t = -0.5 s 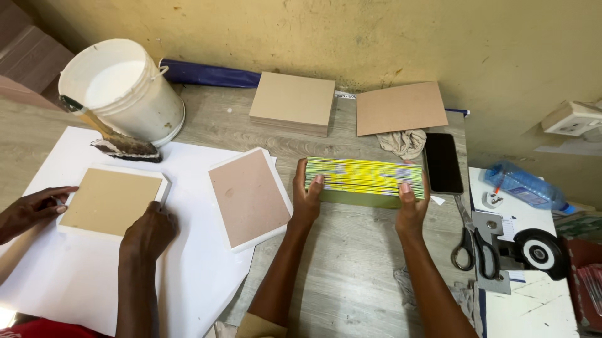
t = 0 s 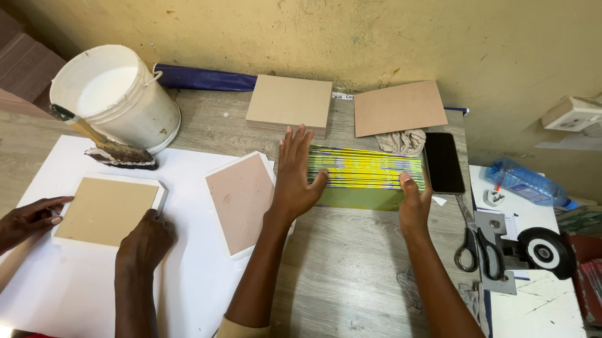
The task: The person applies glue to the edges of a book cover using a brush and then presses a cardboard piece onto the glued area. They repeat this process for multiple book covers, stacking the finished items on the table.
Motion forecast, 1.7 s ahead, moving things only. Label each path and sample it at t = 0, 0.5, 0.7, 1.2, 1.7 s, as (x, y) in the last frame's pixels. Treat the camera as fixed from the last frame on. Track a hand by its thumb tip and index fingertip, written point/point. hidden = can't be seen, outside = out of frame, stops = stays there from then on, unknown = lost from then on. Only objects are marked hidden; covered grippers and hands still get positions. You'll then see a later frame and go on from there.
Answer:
stack of yellow-green book covers: (362, 176) (368, 178) (368, 178) (367, 180) (379, 165)
left hand: (326, 171)/(313, 132) (376, 199)/(357, 159) (368, 200)/(357, 161) (366, 200)/(357, 166) (359, 186)/(338, 156)
right hand: (409, 182)/(415, 166) (411, 172)/(429, 143) (382, 208)/(374, 156) (373, 200)/(374, 168) (373, 202)/(380, 174)

